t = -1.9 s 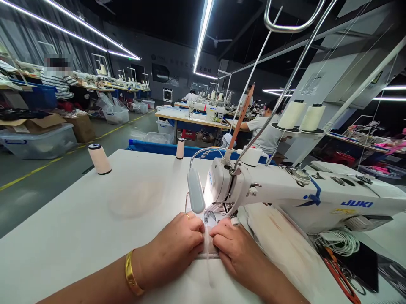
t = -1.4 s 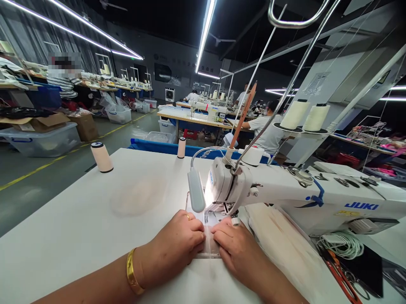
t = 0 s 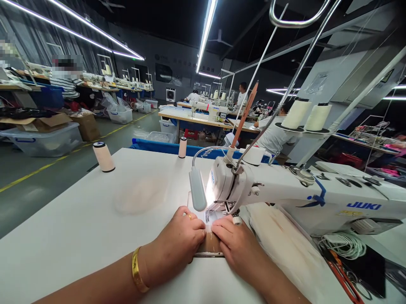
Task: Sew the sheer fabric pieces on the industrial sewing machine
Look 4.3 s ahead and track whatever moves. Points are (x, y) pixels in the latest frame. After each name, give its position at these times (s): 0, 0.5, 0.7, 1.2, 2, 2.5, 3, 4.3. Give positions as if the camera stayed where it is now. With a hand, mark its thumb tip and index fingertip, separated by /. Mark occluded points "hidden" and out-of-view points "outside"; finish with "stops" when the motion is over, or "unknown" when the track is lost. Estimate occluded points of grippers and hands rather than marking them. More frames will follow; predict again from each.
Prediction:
sheer pale peach fabric piece: (208, 225) (206, 218) (204, 219) (189, 235) (206, 254) (208, 261) stops
left hand: (195, 235)/(199, 245) (200, 221)/(199, 231) (199, 223)/(199, 221) (208, 286)/(199, 290) (196, 225)/(194, 235) (197, 228)/(213, 224) (201, 225)/(213, 231) (200, 224)/(207, 234)
right hand: (227, 237)/(211, 237) (226, 233)/(208, 218) (226, 233)/(208, 219) (212, 250)/(196, 248) (213, 242)/(215, 234) (214, 236)/(217, 248) (214, 235)/(218, 248) (215, 238)/(210, 230)

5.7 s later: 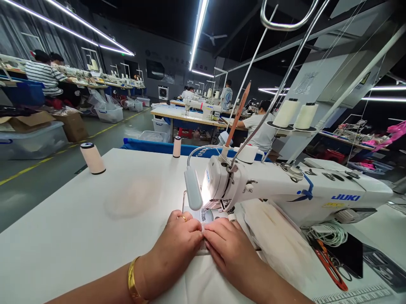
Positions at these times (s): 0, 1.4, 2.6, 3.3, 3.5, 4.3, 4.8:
sheer pale peach fabric piece: (203, 260) (210, 229) (208, 234) (207, 233) (205, 229) (202, 222) (205, 228)
left hand: (201, 232)/(198, 245) (194, 233)/(198, 234) (198, 234)/(199, 245) (197, 228)/(199, 239) (196, 223)/(195, 236) (198, 227)/(189, 232) (200, 240)/(195, 252)
right hand: (213, 237)/(204, 241) (220, 223)/(216, 234) (212, 251)/(215, 255) (212, 244)/(219, 252) (212, 241)/(218, 250) (214, 240)/(204, 231) (219, 242)/(213, 250)

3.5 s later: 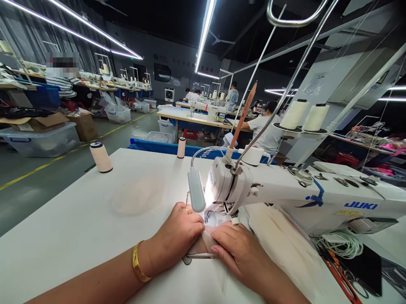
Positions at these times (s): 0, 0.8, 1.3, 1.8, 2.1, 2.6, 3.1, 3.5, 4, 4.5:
sheer pale peach fabric piece: (207, 231) (204, 223) (207, 230) (206, 228) (205, 223) (205, 219) (202, 219) (191, 254) outside (130, 201)
left hand: (199, 225)/(197, 238) (200, 228)/(191, 233) (202, 242)/(197, 254) (200, 239)/(200, 253) (198, 235)/(198, 249) (196, 230)/(201, 237) (188, 230)/(192, 238) (179, 269)/(176, 271) (127, 270)/(122, 262) (116, 177)/(110, 187)
right hand: (214, 244)/(220, 253) (217, 243)/(206, 233) (222, 245)/(215, 253) (221, 241)/(208, 242) (222, 237)/(207, 235) (220, 228)/(208, 218) (221, 228)/(207, 220) (199, 261)/(192, 250) (135, 286)/(153, 266) (146, 177)/(155, 183)

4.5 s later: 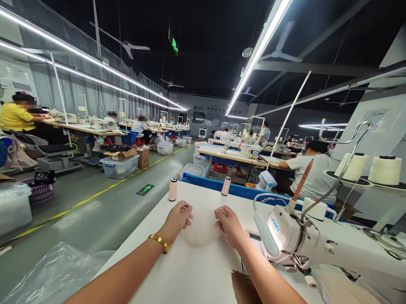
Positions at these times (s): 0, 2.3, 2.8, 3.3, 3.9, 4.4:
sheer pale peach fabric piece: hidden (362, 295) outside outside outside outside
right hand: (213, 207)/(216, 214) outside outside outside outside/(284, 299) (282, 290)/(286, 302)

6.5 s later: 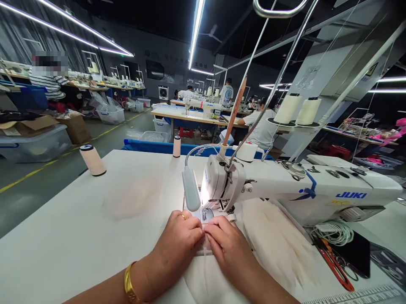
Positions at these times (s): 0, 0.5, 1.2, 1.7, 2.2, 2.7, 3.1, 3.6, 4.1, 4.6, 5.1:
sheer pale peach fabric piece: (206, 262) (207, 255) (209, 255) (208, 232) (210, 225) (206, 242) (204, 235) (206, 226) (205, 236) (205, 231) (205, 226)
left hand: (200, 229)/(198, 244) (198, 237)/(200, 240) (202, 256)/(200, 247) (196, 232)/(199, 236) (203, 229)/(201, 238) (202, 247)/(202, 258) (200, 230)/(199, 241) (200, 221)/(194, 238) (194, 239)/(196, 252) (192, 238)/(197, 249) (194, 227)/(196, 238)
right hand: (214, 234)/(203, 236) (218, 228)/(205, 227) (218, 230)/(207, 228) (217, 233)/(215, 245) (220, 221)/(221, 238) (212, 250)/(216, 262) (210, 243)/(211, 249) (219, 227)/(212, 235) (214, 248)/(207, 251) (216, 240)/(205, 241) (216, 232)/(205, 232)

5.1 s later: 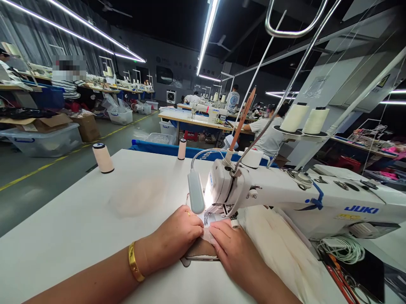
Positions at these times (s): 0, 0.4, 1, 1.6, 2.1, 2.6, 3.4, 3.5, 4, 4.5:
sheer pale peach fabric piece: (207, 230) (206, 227) (205, 239) (208, 247) (207, 238) (207, 235) (205, 221) (205, 221) (199, 230) (191, 245)
left hand: (196, 229)/(197, 242) (198, 222)/(194, 237) (200, 244)/(191, 248) (200, 243)/(196, 252) (195, 237)/(197, 246) (196, 246)/(192, 261) (195, 225)/(195, 236) (196, 225)/(196, 235) (195, 244)/(192, 251) (182, 228)/(183, 231)
right hand: (218, 237)/(207, 236) (216, 236)/(208, 233) (215, 249)/(204, 243) (222, 249)/(212, 253) (226, 241)/(210, 236) (221, 250)/(209, 255) (221, 235)/(205, 222) (220, 234)/(206, 220) (211, 247)/(197, 236) (209, 269)/(193, 266)

